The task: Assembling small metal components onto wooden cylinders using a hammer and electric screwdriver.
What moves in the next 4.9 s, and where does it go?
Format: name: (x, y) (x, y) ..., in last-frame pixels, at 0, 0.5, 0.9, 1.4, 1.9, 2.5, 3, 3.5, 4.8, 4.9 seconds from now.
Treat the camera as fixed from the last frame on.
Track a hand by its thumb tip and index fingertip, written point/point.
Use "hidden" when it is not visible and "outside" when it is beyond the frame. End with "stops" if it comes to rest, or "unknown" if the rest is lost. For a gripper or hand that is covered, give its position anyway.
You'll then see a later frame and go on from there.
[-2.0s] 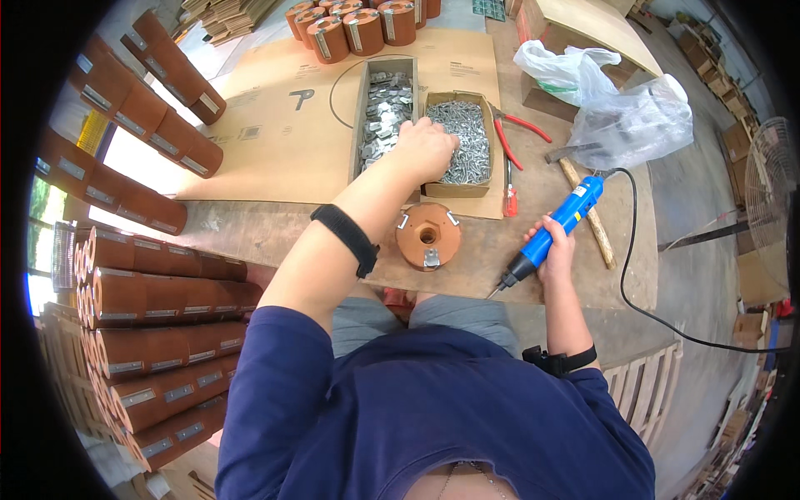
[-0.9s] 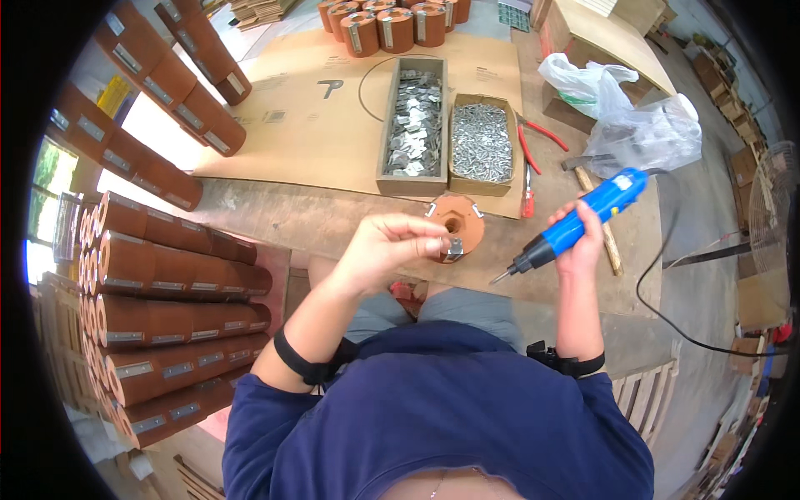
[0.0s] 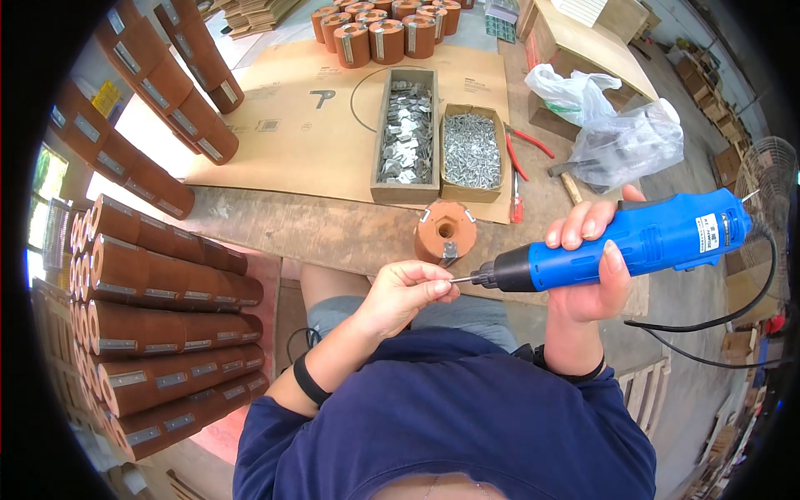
blue electric screwdriver: (619, 244) (613, 189) (584, 163) (572, 154) (556, 135) (545, 128) (546, 128) (601, 199) (551, 235) (548, 234)
brown wooden cylinder: (446, 231) (446, 231) (448, 226) (447, 226) (447, 227) (446, 228) (447, 228) (447, 231) (426, 236) (425, 235)
small silver screw: (451, 281) (458, 255) hidden hidden hidden hidden hidden hidden hidden hidden
left hand: (442, 285)/(447, 280) (452, 261)/(458, 251) (439, 264)/(454, 238) (451, 267)/(455, 236) (459, 266)/(451, 231) (456, 265)/(448, 238) (456, 266)/(448, 238) (459, 268)/(447, 234) (424, 273)/(423, 238) (441, 267)/(423, 239)
right hand: (609, 253)/(636, 178) (533, 202)/(583, 127) (488, 189)/(534, 122) (476, 190)/(519, 127) (464, 185)/(494, 127) (458, 184)/(485, 128) (461, 186)/(487, 123) (584, 190)/(598, 157) (546, 221)/(546, 219) (543, 221)/(544, 219)

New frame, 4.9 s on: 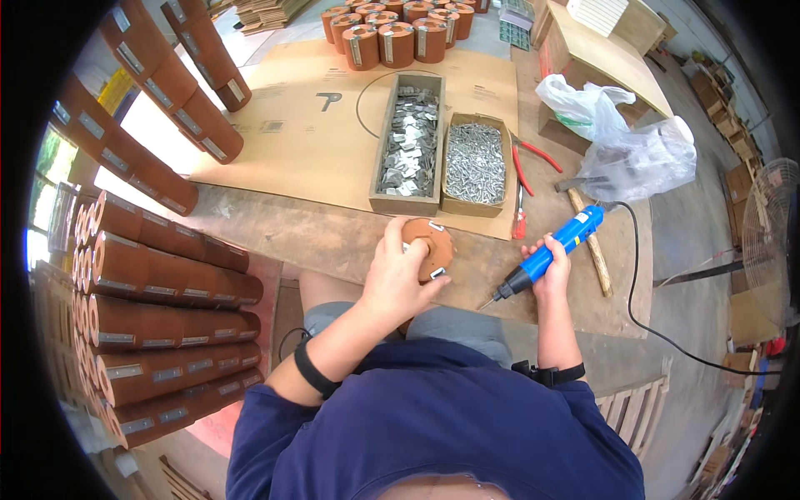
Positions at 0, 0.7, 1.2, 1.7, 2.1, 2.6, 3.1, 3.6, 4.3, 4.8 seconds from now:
brown wooden cylinder: (424, 249) (453, 240) stops
small metal clip: hidden hidden hidden hidden hidden hidden (437, 178) (448, 262) (453, 265) (455, 267)
left hand: (438, 281)/(421, 253) (447, 217)/(440, 189) (386, 164)/(389, 159) (391, 166)/(394, 164) (387, 157)/(387, 153) (387, 166)/(386, 162) (427, 183)/(434, 175) (445, 254)/(453, 249) (454, 284)/(457, 252) (451, 278)/(455, 255)

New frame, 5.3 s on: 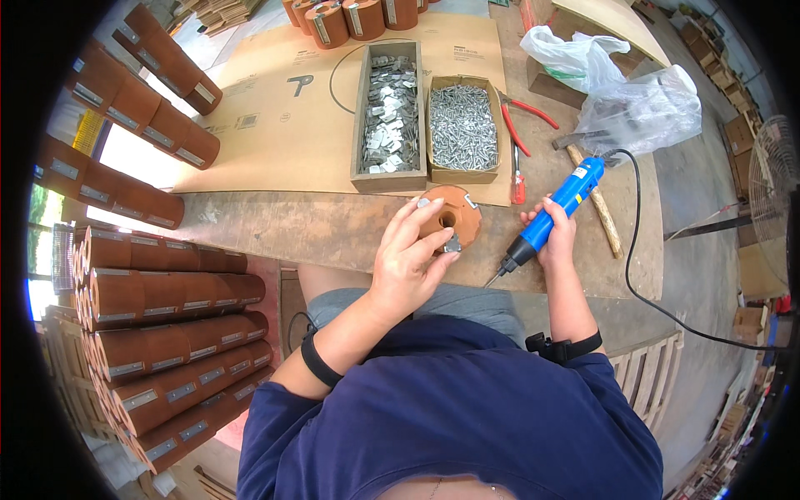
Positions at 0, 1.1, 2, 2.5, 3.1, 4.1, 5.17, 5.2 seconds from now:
blue electric screwdriver: hidden (553, 213) (645, 210) (643, 229) (629, 167) (579, 117) (555, 103) (553, 104)
small silver screw: hidden hidden (458, 257) (452, 261) (446, 241) hidden hidden hidden
left hand: (448, 256)/(449, 232) (456, 153)/(452, 146) (457, 267)/(444, 257) (457, 269)/(447, 262) (441, 251)/(457, 230) (467, 256)/(458, 211) (466, 249)/(451, 226) (466, 249)/(451, 226)

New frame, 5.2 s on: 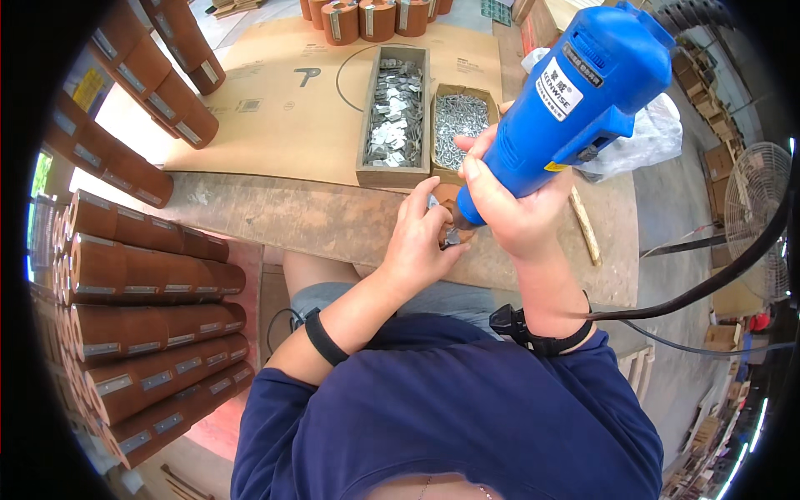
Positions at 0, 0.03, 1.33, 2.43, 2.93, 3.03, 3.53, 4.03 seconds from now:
blue electric screwdriver: (565, 115) (563, 115) (543, 225) stops
small metal clip: (432, 201) (432, 201) hidden (464, 193) (461, 194) (465, 197) (461, 195) (457, 191)
small metal clip: (451, 236) (451, 236) (440, 238) (428, 199) hidden hidden hidden hidden
left hand: (459, 247)/(448, 223) (459, 247)/(448, 223) (447, 246)/(444, 217) (447, 225)/(438, 184) (458, 218)/(460, 183) (458, 231)/(464, 189) (465, 206)/(460, 175) (449, 175)/(446, 165)
right hand: (473, 158)/(500, 108) (473, 158)/(500, 108) (537, 211)/(541, 213) stops

